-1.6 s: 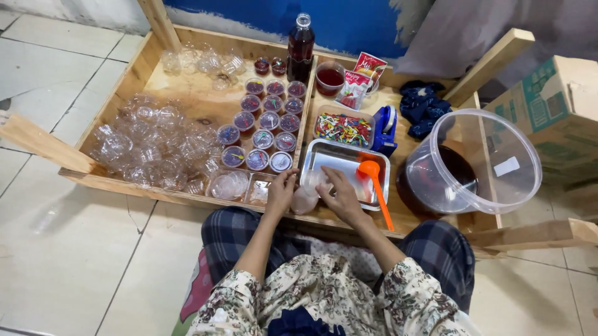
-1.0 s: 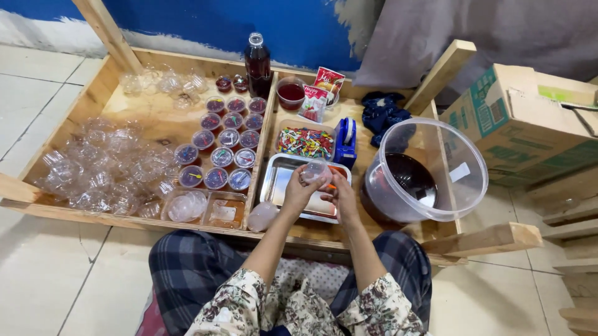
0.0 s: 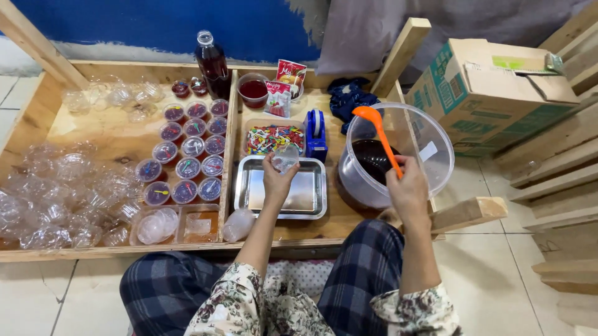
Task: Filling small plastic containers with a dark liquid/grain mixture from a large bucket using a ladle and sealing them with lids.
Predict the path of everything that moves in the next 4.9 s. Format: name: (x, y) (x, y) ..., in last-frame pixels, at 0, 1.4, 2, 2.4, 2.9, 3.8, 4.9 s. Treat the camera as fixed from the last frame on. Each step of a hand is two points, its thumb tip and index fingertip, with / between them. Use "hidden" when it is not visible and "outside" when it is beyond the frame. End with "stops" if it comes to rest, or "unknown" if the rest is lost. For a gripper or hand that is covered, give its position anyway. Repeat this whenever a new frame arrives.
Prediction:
small clear plastic cup: (285, 159) (305, 170) (305, 172) (303, 173) stops
orange plastic ladle: (381, 133) (378, 156) (378, 181) (370, 158) (370, 177) (366, 158) hidden
left hand: (300, 162)/(272, 152) (318, 176)/(294, 162) (318, 180)/(294, 165) (316, 182)/(294, 166) stops
right hand: (394, 172)/(396, 161) (387, 158)/(387, 157) (383, 176)/(382, 181) (383, 159)/(381, 156) (376, 175)/(373, 177) (376, 163)/(373, 163) (400, 159)/(397, 160)

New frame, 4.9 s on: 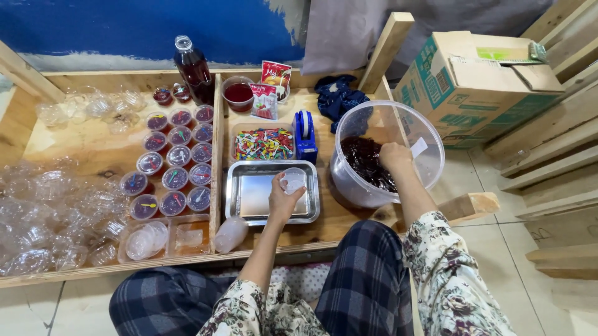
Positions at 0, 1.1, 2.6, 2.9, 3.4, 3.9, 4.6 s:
orange plastic ladle: hidden (364, 163) (362, 168) (365, 151) (364, 172) (364, 152) (377, 154)
right hand: (390, 155)/(387, 156) (375, 163)/(374, 162) (371, 159)/(364, 161) (380, 149)/(376, 152) (367, 168)/(365, 168) (376, 159)/(373, 149) (393, 151)/(391, 143)

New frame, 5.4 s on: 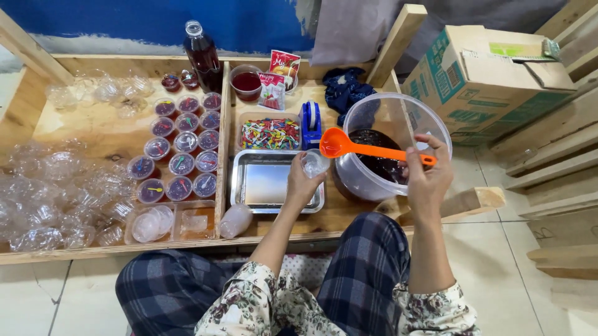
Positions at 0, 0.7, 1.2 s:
orange plastic ladle: (369, 150) (395, 136) (377, 159)
right hand: (413, 148)/(419, 137) (434, 154)/(434, 155) (396, 156)/(394, 154)

